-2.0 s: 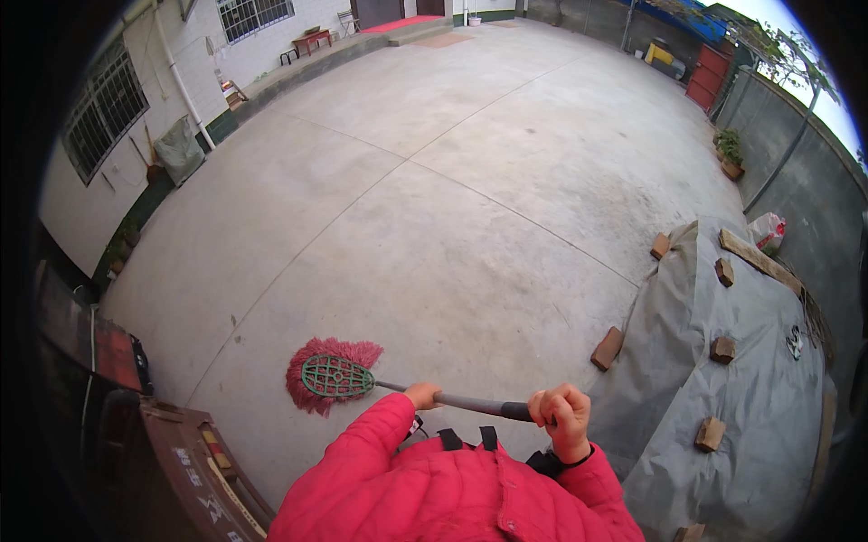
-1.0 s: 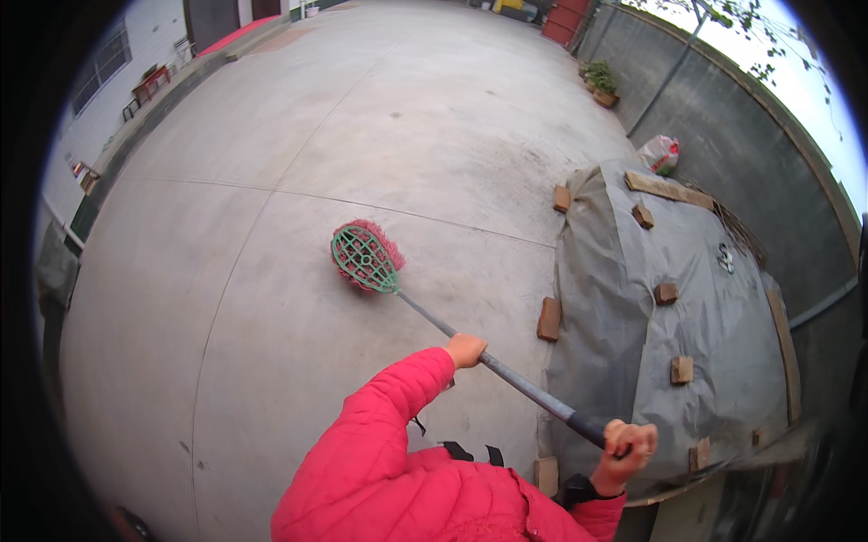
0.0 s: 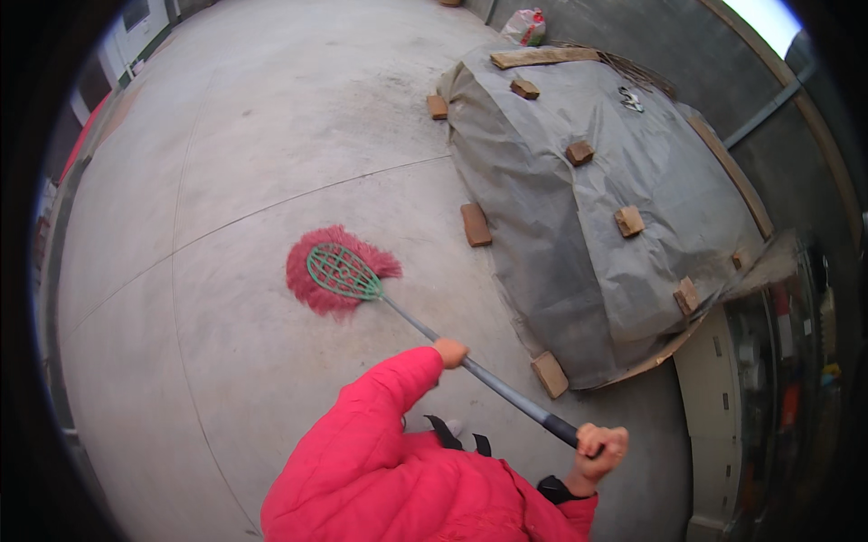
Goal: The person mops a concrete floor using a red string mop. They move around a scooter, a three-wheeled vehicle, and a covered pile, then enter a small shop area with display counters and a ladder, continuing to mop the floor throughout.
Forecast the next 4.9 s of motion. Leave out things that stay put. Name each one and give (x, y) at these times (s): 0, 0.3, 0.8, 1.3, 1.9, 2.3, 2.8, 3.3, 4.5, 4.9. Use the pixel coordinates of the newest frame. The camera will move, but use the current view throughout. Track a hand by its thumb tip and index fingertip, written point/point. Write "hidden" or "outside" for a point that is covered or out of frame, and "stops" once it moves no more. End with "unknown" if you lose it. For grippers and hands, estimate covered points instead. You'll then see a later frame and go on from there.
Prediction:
red string mop with green frame and grey handle: (374, 290) (386, 290) (481, 401) (388, 323) (371, 249) (479, 314) (448, 264) (381, 178) (429, 170) (471, 198)
left hand: (462, 363)/(461, 360) (492, 388)/(493, 382) (549, 517)/(551, 513) (492, 404)/(495, 402) (488, 344)/(489, 341) (556, 407)/(558, 403) (506, 332)/(508, 329) (478, 259)/(478, 256) (514, 238)/(513, 235) (550, 255)/(547, 253)
right hand: (625, 441)/(611, 446) (668, 494)/(651, 494) outside (657, 465)/(648, 465) (665, 417)/(657, 420) (710, 485)/(700, 485) (664, 372)/(657, 378) (646, 268)/(639, 277) (679, 195)/(670, 203) (694, 183)/(686, 192)

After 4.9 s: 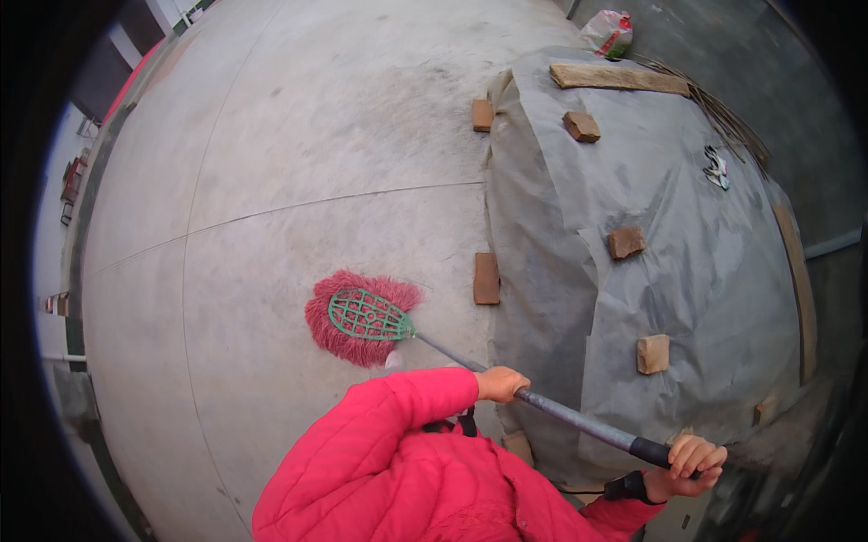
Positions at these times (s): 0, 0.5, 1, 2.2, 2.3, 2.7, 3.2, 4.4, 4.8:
red string mop with green frame and grey handle: (408, 331) (324, 235) (278, 103) (249, 130) (254, 103) (238, 80) (202, 163) (171, 118) (149, 200)
left hand: (518, 395)/(516, 390) (462, 302)/(462, 297) (385, 157)/(384, 156) (370, 143)/(373, 141) (360, 124)/(362, 122) (333, 105)/(332, 103) (284, 171)/(282, 170) (251, 110)/(250, 108) (218, 189)/(215, 189)
right hand: (720, 467)/(702, 466) (657, 342)/(628, 353) (466, 73)/(470, 85) outside/(412, 5) outside/(380, 10) outside (295, 21)/(303, 27) outside/(252, 2) (195, 65)/(202, 66)

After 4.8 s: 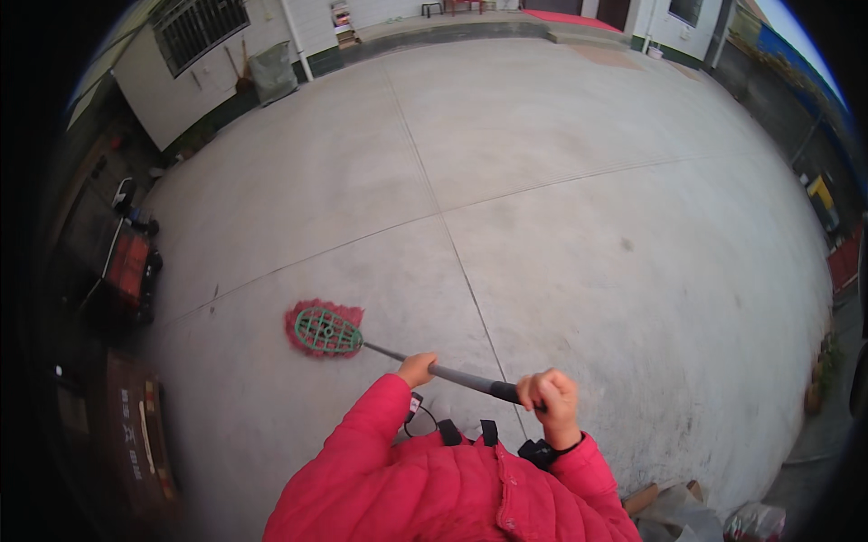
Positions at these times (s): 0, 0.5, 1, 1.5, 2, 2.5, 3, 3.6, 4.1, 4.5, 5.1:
red string mop with green frame and grey handle: (357, 340) (321, 320) (394, 228) (315, 248) (249, 323) (263, 251) (300, 172) (233, 222) (240, 205) (276, 152) (229, 164)
left hand: (436, 370)/(434, 366) (427, 355)/(429, 352) (493, 294)/(494, 292) (424, 280)/(424, 276) (329, 322)/(326, 320) (358, 278)/(360, 273) (374, 215)/(374, 210) (298, 241)/(297, 240) (312, 224)/(315, 222) (333, 185)/(334, 182) (276, 191)/(277, 188)
right hand: (544, 382)/(544, 398) (512, 320)/(511, 338) (528, 295)/(524, 321) (506, 231)/(504, 244) (326, 241)/(334, 249) (344, 191)/(349, 208) (317, 167)/(325, 179) (283, 149)/(288, 159) (284, 131)/(286, 144) (257, 130)/(263, 141) (259, 127)/(262, 131)

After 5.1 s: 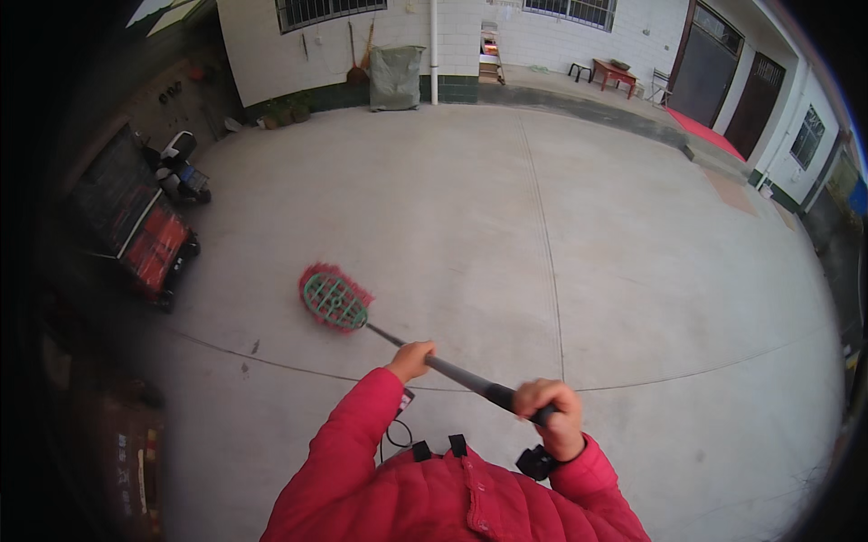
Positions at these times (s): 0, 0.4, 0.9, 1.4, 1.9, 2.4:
red string mop with green frame and grey handle: (361, 320) (318, 392) (305, 325) (407, 245) (342, 227) (292, 268)
left hand: (427, 361)/(430, 357) (372, 389)/(371, 386) (407, 361)/(412, 360) (471, 321)/(475, 319) (417, 295)/(420, 292) (354, 309)/(356, 305)
right hand: (546, 415)/(536, 409) (403, 368)/(412, 386) (464, 311)/(460, 336) (403, 337)/(414, 346) (443, 271)/(445, 290) (368, 235)/(368, 246)

